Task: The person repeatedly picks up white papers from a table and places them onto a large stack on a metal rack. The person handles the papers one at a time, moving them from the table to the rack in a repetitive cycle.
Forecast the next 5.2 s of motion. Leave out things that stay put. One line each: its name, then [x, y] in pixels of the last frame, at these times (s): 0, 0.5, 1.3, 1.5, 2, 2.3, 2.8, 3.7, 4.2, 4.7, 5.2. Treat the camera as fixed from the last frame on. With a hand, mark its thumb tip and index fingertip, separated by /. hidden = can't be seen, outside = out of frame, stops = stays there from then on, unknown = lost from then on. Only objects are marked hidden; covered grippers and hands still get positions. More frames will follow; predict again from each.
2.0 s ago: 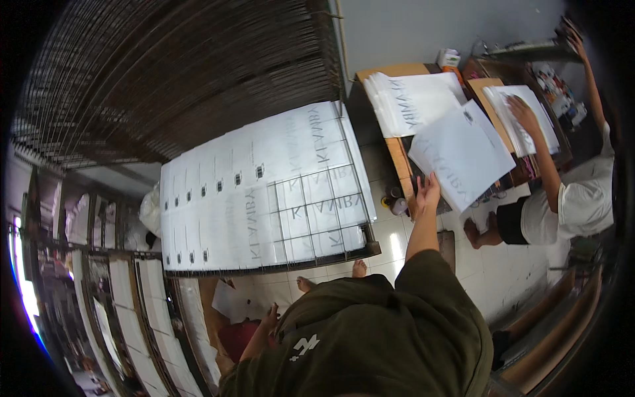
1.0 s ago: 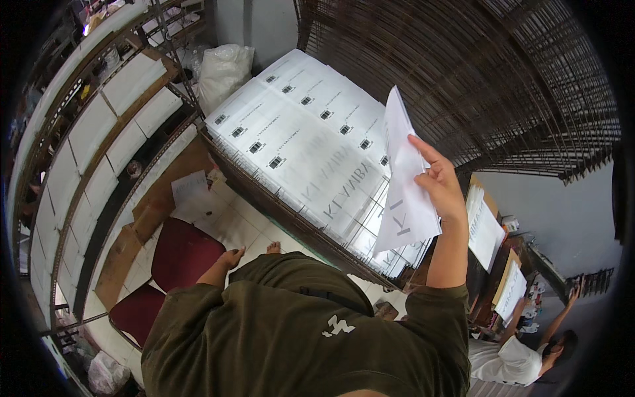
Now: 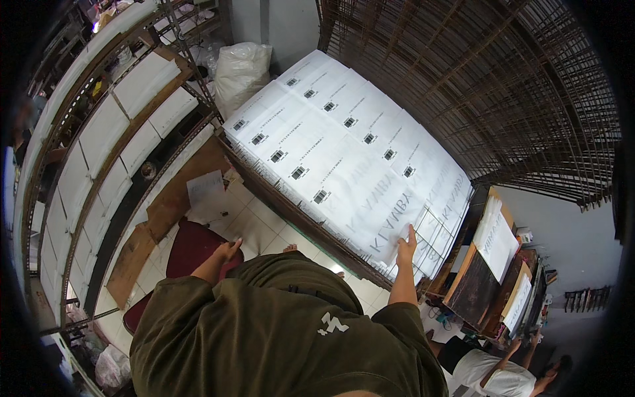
white printed KLAMBY sheet: hidden hidden hidden hidden hidden hidden [507, 291] [470, 293] [501, 265] [454, 226] [388, 214]
left hand: [241, 239]/[236, 245] [246, 237]/[240, 241] [282, 237]/[276, 231] [302, 240]/[291, 236] [301, 263]/[290, 260] [308, 265]/[299, 259] [302, 261]/[292, 253] [296, 259]/[285, 255] [283, 256]/[274, 254] [260, 247]/[252, 244] [256, 252]/[248, 250]
right hand: [399, 241]/[411, 224] [398, 239]/[411, 224] [424, 295]/[430, 293] [431, 291]/[437, 291] [434, 284]/[442, 282] [458, 285]/[459, 285] [482, 289]/[477, 295] [458, 314]/[452, 310] [506, 264]/[523, 252] [489, 239]/[487, 197] [431, 245]/[442, 228]

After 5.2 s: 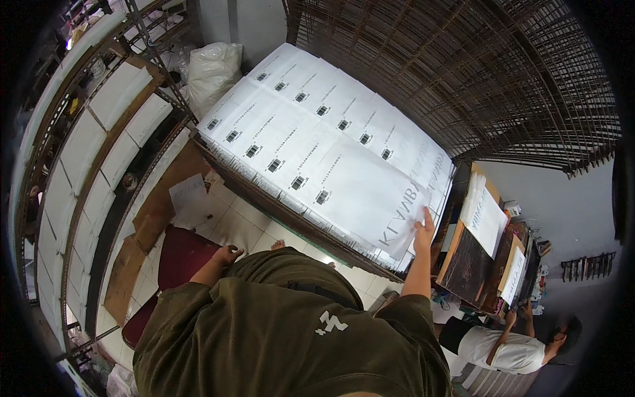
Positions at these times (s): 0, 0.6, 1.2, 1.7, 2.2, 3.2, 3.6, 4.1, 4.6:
white printed KLAMBY sheet: [369, 198] [368, 200] [364, 203] [366, 205] [345, 178] stops
white printed KLAMBY sheet: hidden hidden hidden hidden [505, 259] [485, 254] [449, 218] [407, 203] [383, 216]
left hand: [242, 250]/[235, 250] [242, 251]/[236, 252] [242, 249]/[234, 249] [248, 249]/[238, 247] [261, 250]/[255, 246] [282, 260]/[272, 259] [268, 258]/[260, 258] [270, 256]/[261, 257] [265, 258]/[255, 258]
right hand: [417, 225]/[426, 207] [407, 230]/[414, 214] [406, 230]/[413, 213] [404, 228]/[413, 213] [449, 252]/[451, 257] [500, 240]/[507, 233] [456, 223]/[452, 186] [458, 235]/[466, 212] [418, 245]/[424, 229]

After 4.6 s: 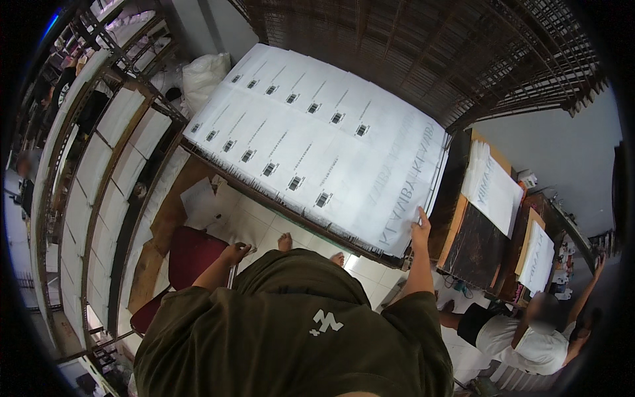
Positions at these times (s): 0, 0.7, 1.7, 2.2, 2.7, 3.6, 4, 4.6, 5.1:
white printed KLAMBY sheet: hidden hidden hidden hidden hidden [478, 253] [496, 229] [467, 148] [453, 147]
left hand: [250, 247]/[244, 248] [257, 249]/[250, 250] [277, 235]/[274, 230] [298, 237]/[294, 229] [295, 236]/[292, 225] [282, 255]/[277, 252] [350, 239]/[348, 226] [464, 111]/[461, 105] [418, 141]/[416, 121]
right hand: [412, 224]/[418, 207] [411, 222]/[417, 205] [429, 264]/[444, 257] [423, 267]/[443, 258] [417, 266]/[444, 258] [459, 252]/[459, 251] [518, 243]/[519, 242] [513, 141]/[515, 142] [483, 190]/[491, 187]

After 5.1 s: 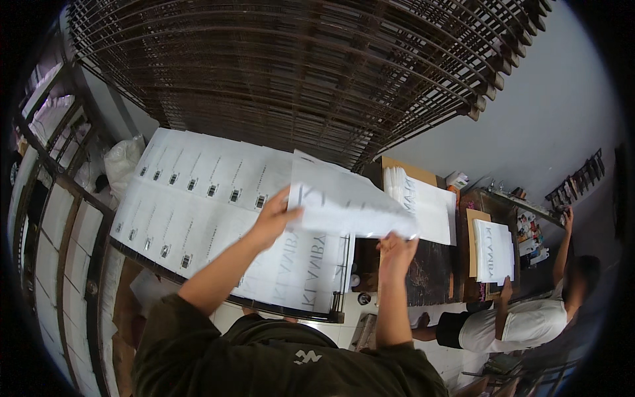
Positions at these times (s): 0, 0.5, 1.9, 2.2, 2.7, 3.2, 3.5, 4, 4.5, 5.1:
white printed KLAMBY sheet: [347, 201] [322, 209] stops
left hand: [303, 210]/[301, 188] [281, 236]/[271, 222] [222, 330]/[217, 324] [226, 329]/[223, 326] [247, 318]/[245, 314] [254, 317]/[251, 313] [247, 313]/[246, 309] [243, 317]/[240, 314] [237, 316]/[230, 315] [238, 315]/[233, 316]
right hand: [393, 233]/[404, 225] [344, 259]/[359, 258] [377, 296]/[392, 288] [375, 296]/[391, 287] [370, 300]/[390, 287] [369, 303]/[389, 287] [369, 302]/[389, 286] [368, 301]/[389, 286] [385, 291]/[398, 285] [440, 287]/[441, 287]

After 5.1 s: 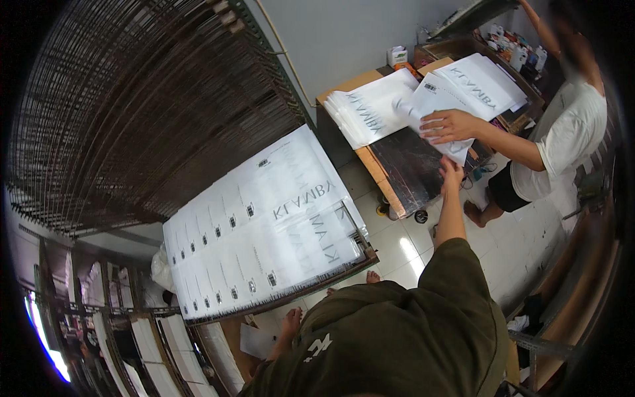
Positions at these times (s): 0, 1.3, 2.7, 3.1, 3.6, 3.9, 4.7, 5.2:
white printed KLAMBY sheet: [437, 114] [297, 184] [306, 199] [300, 204] stops
hinged wire drying shelf: hidden hidden [148, 152] [148, 152] [152, 128] [168, 142] [255, 231] [256, 233]
left hand: [299, 308]/[300, 312] [241, 232]/[235, 225] [286, 249]/[278, 248] [174, 150]/[155, 143] [155, 112]/[136, 102] [164, 124]/[144, 118] [317, 295]/[304, 288] [311, 294]/[299, 286]
right hand: [446, 158]/[451, 157] [337, 173]/[335, 166] [360, 218]/[367, 211] [387, 218]/[394, 210] [408, 225]/[412, 220] [408, 219]/[412, 215] [421, 215]/[423, 213] [416, 179]/[427, 177]

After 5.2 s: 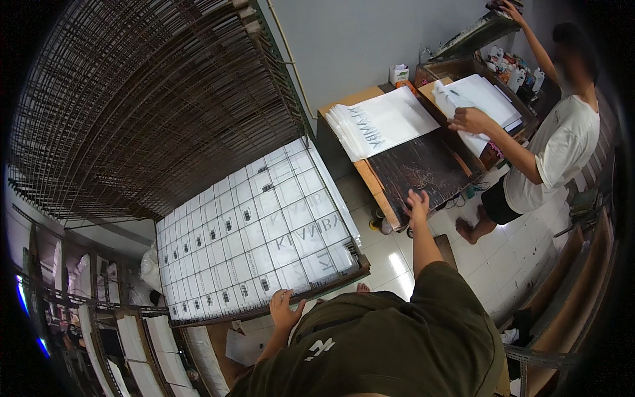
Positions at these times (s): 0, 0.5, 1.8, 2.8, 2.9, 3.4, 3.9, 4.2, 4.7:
white printed KLAMBY sheet: [459, 114] [417, 170] [142, 264] [183, 233] [184, 233] [171, 240] [178, 236] stops
left hand: [303, 301]/[292, 292] [285, 318]/[276, 315] [268, 356]/[270, 359] [265, 369]/[268, 374] [261, 367]/[264, 372] [262, 364]/[265, 368] [261, 377]/[262, 382] [267, 382]/[270, 387] [260, 375]/[263, 380]
right hand: [411, 193]/[420, 192] [397, 189]/[395, 189] [134, 237]/[124, 234] [212, 223]/[209, 210] [211, 222]/[209, 208] [209, 242]/[204, 232] [208, 219]/[209, 211] stops

